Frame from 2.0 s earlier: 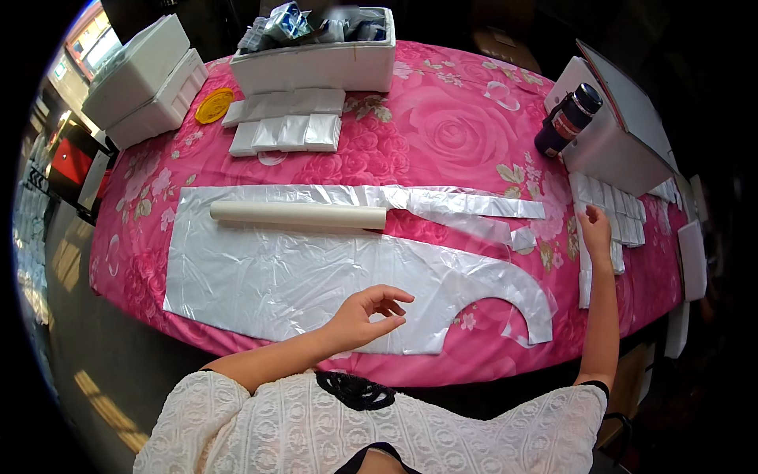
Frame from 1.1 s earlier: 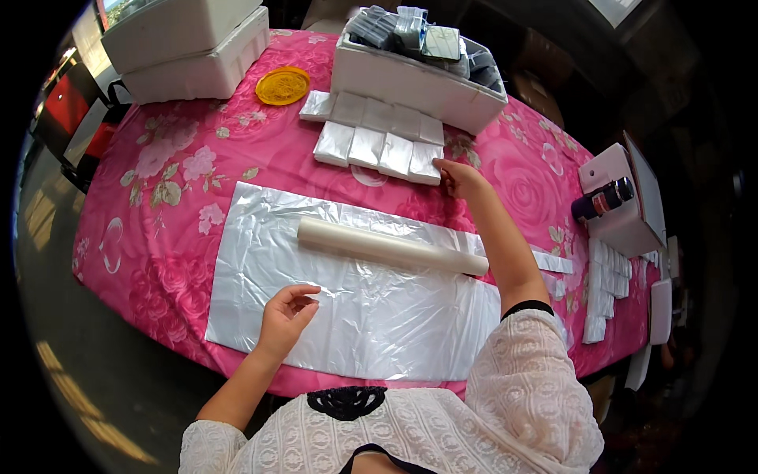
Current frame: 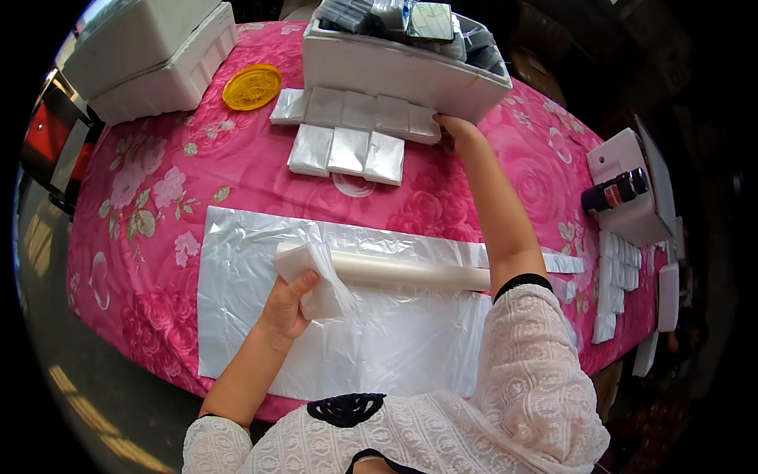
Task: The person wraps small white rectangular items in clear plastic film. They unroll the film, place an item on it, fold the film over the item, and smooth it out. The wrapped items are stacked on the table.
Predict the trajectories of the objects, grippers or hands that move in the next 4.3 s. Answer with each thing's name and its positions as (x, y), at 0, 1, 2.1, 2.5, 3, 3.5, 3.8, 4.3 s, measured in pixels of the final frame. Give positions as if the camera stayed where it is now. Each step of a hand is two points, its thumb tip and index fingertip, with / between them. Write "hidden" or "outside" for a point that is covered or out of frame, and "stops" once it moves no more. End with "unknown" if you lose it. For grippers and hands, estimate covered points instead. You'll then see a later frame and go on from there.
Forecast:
stack of folded white plastic bags: (315, 280) (314, 282) (319, 317) (310, 315) (314, 317) (317, 336) (307, 342) (309, 340)
stack of folded white plastic bags: (424, 124) (337, 258) (332, 278) (325, 285) (334, 287) (341, 297) (327, 302) (326, 305)
stack of folded white plastic bags: (385, 158) (385, 158) (322, 248) (316, 258) (329, 256) (337, 263) (323, 267) (322, 274)
stack of folded white plastic bags: (392, 116) (392, 116) (392, 116) (393, 117) (371, 136) (317, 239) (308, 245) (307, 254)
left hand: (313, 276)/(317, 252) (321, 271)/(320, 242) (349, 312)/(344, 289) (340, 323)/(337, 300) (344, 325)/(345, 305) (343, 327)/(345, 302) (330, 330)/(332, 310) (335, 339)/(336, 316)
right hand: (430, 116)/(434, 124) (399, 159)/(403, 164) (371, 251)/(356, 230) (402, 110)/(406, 118) (375, 135)/(373, 138) (342, 275)/(333, 255) (374, 161)/(369, 165) (353, 142)/(357, 148)

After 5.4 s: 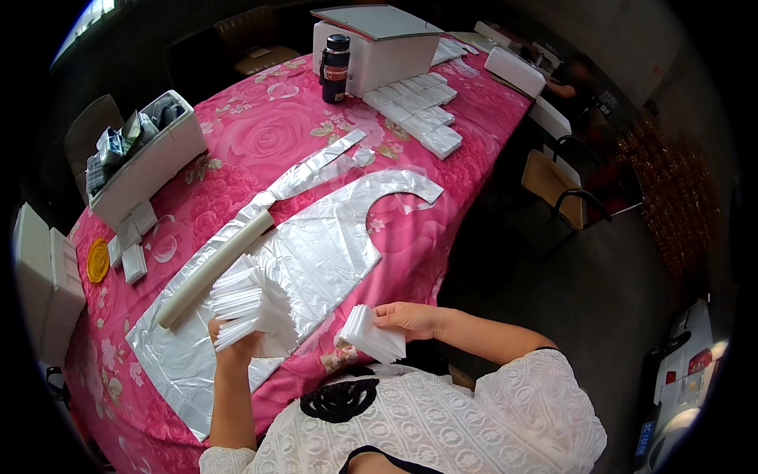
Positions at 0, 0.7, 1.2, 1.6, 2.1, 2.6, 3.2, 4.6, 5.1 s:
stack of folded white plastic bags: (243, 331) (321, 229) (285, 173) (282, 183) (368, 168) (394, 106) (460, 93) (472, 117) (472, 119)
stack of folded white plastic bags: (239, 306) (323, 209) (289, 158) (278, 168) (353, 153) (388, 100) (451, 91) (462, 112) (462, 114)
stack of folded white plastic bags: (237, 286) (331, 186) (294, 128) (283, 138) (362, 121) (396, 76) (453, 70) (463, 89) (461, 90)
stack of folded white plastic bags: (237, 270) (333, 173) (292, 122) (281, 134) (356, 118) (393, 76) (448, 72) (458, 98) (453, 117)
stack of folded white plastic bags: (372, 334) (409, 248) (378, 232) (424, 183) (467, 182) (489, 132) (448, 106) (452, 88) (452, 88)
left hand: (259, 327)/(253, 309) (340, 231)/(331, 217) (303, 174)/(299, 164) (289, 178)/(278, 172) (371, 162)/(358, 158) (400, 106)/(393, 104) (465, 93)/(453, 96) (473, 111)/(467, 117) (475, 115)/(468, 119)
right hand: (372, 321)/(359, 325) (403, 254)/(388, 256) (377, 239)/(366, 250) (419, 190)/(409, 203) (464, 188)/(455, 198) (493, 137)/(487, 140) (450, 108)/(447, 110) (468, 117)/(460, 125) (455, 128)/(449, 130)

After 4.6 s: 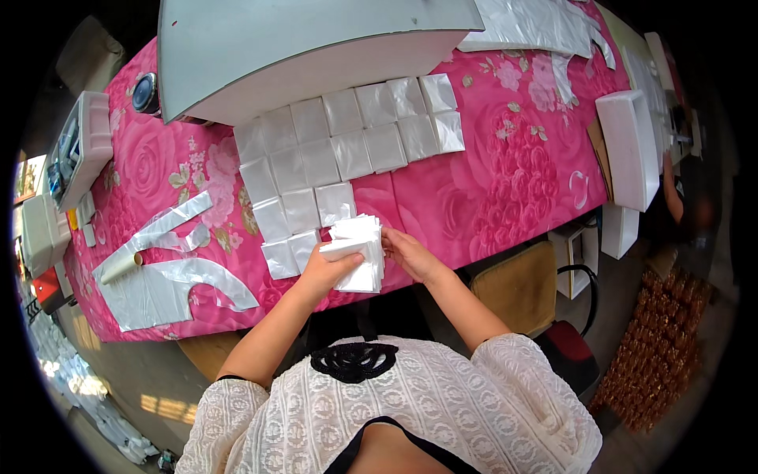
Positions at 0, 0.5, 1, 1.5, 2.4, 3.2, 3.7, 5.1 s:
stack of folded white plastic bags: (352, 265) (346, 269) (340, 286) (343, 279) (357, 272) (366, 257) (381, 251) (373, 261)
stack of folded white plastic bags: (355, 238) (351, 241) (343, 258) (346, 251) (366, 241) (373, 226) (409, 214) (424, 178)
stack of folded white plastic bags: (356, 226) (350, 229) (341, 246) (342, 238) (397, 188) stops
stack of folded white plastic bags: (359, 219) (376, 204) (371, 197) (363, 197) stops
left hand: (361, 257)/(362, 245) (357, 266)/(356, 253) (349, 282)/(348, 271) (352, 272)/(352, 263) (367, 263)/(367, 255) (373, 249)/(373, 239) (389, 240)/(390, 225) (385, 254)/(390, 238)
right hand: (385, 231)/(369, 229) (381, 211)/(377, 203) (375, 222)/(397, 184) (367, 239)/(365, 224) (399, 202)/(409, 186) (389, 245)/(380, 233) (416, 224)/(410, 214) (441, 133)/(456, 116)

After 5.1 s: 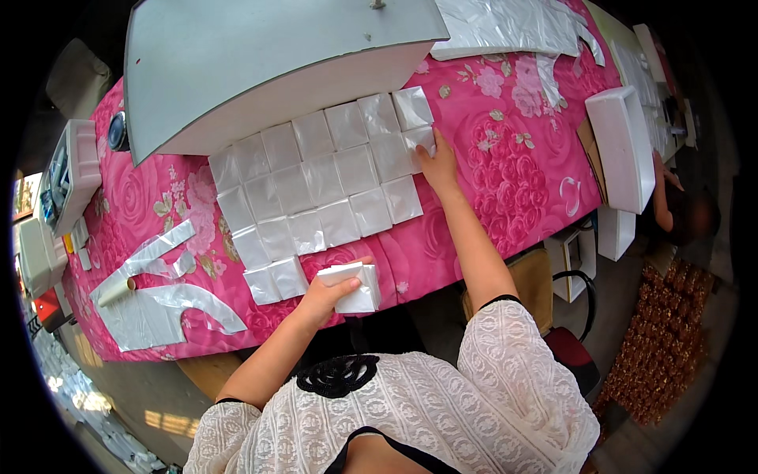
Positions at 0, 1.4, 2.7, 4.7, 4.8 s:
stack of folded white plastic bags: (349, 288) (344, 285) (435, 195) (422, 195) (422, 195)
left hand: (360, 282)/(367, 263) (351, 276)/(355, 260) (362, 292)/(363, 279) (252, 360)/(253, 350) (250, 362)/(251, 353)
right hand: (420, 148)/(436, 128) (406, 180)/(401, 167) (439, 197)/(451, 184) (310, 304)/(298, 283) (300, 308)/(287, 288)

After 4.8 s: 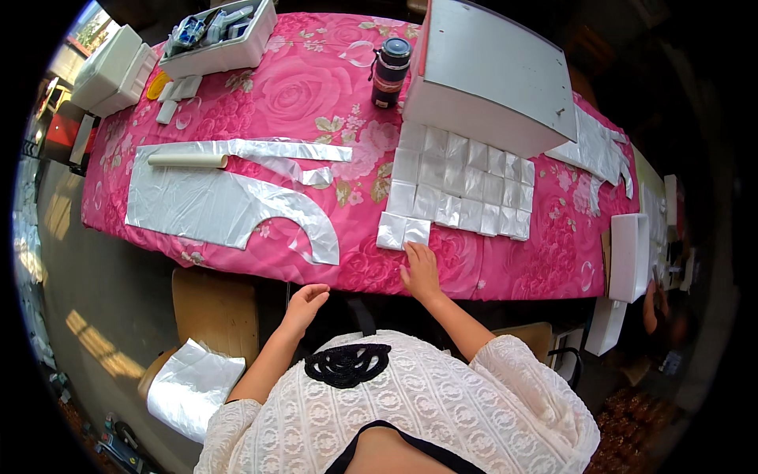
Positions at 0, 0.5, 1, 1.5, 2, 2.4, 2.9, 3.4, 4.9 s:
left hand: (326, 295)/(327, 288) (257, 314)/(259, 308) (258, 299)/(261, 295) (271, 279)/(273, 275) (280, 250)/(280, 247) (277, 245)/(276, 239) (272, 247)/(274, 240) (221, 184)/(223, 179) (159, 149)/(164, 144)
right hand: (402, 267)/(407, 244) (371, 239)/(376, 219) (377, 240)/(387, 225) (376, 258)/(374, 235) (368, 236)/(363, 208) (364, 215)/(361, 188) (353, 229)/(357, 204) (298, 224)/(302, 199) (212, 86)/(213, 90)

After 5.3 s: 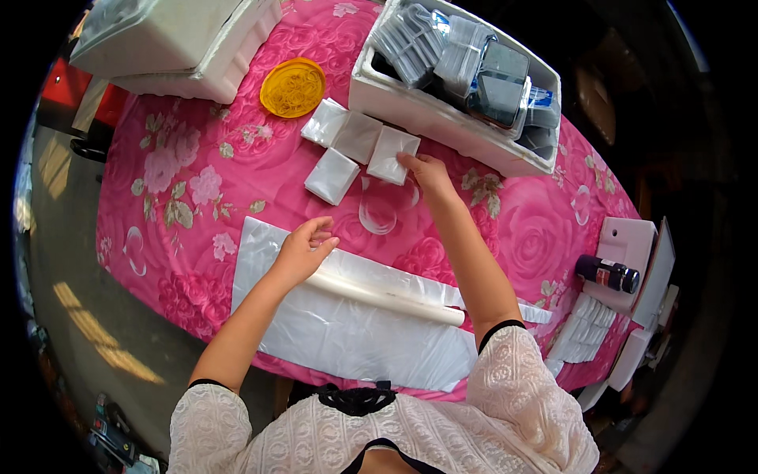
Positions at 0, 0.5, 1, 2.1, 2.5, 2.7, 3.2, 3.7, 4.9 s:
stack of folded white plastic bags: (332, 175) (332, 175) (330, 193) (330, 207) (308, 212) (301, 218) (307, 246) (329, 270) (520, 387)
stack of folded white plastic bags: (393, 155) (307, 182) (337, 165) (291, 203) (267, 207) (262, 214) (266, 243) (298, 273) (525, 405)
stack of folded white plastic bags: (356, 136) (356, 136) (356, 136) (327, 172) (287, 184) (281, 193) (289, 221) (312, 243) (521, 371)
stack of folded white plastic bags: (326, 122) (326, 122) (326, 122) (326, 122) (326, 122) (325, 123) (328, 142) (357, 192) (496, 426)
left hand: (334, 240)/(328, 220) (317, 179)/(313, 171) (343, 173)/(342, 172) (316, 224)/(317, 199) (296, 225)/(298, 210) (291, 233)/(293, 216) (301, 265)/(303, 246) (318, 285)/(321, 264) (504, 394)/(501, 367)
right hand: (396, 154)/(395, 160) (354, 194)/(356, 193) (346, 186)/(346, 185) (335, 179)/(338, 182) (334, 152)/(335, 156) (331, 125)/(357, 133) (343, 149)/(348, 141) (372, 200)/(369, 186) (491, 427)/(483, 417)

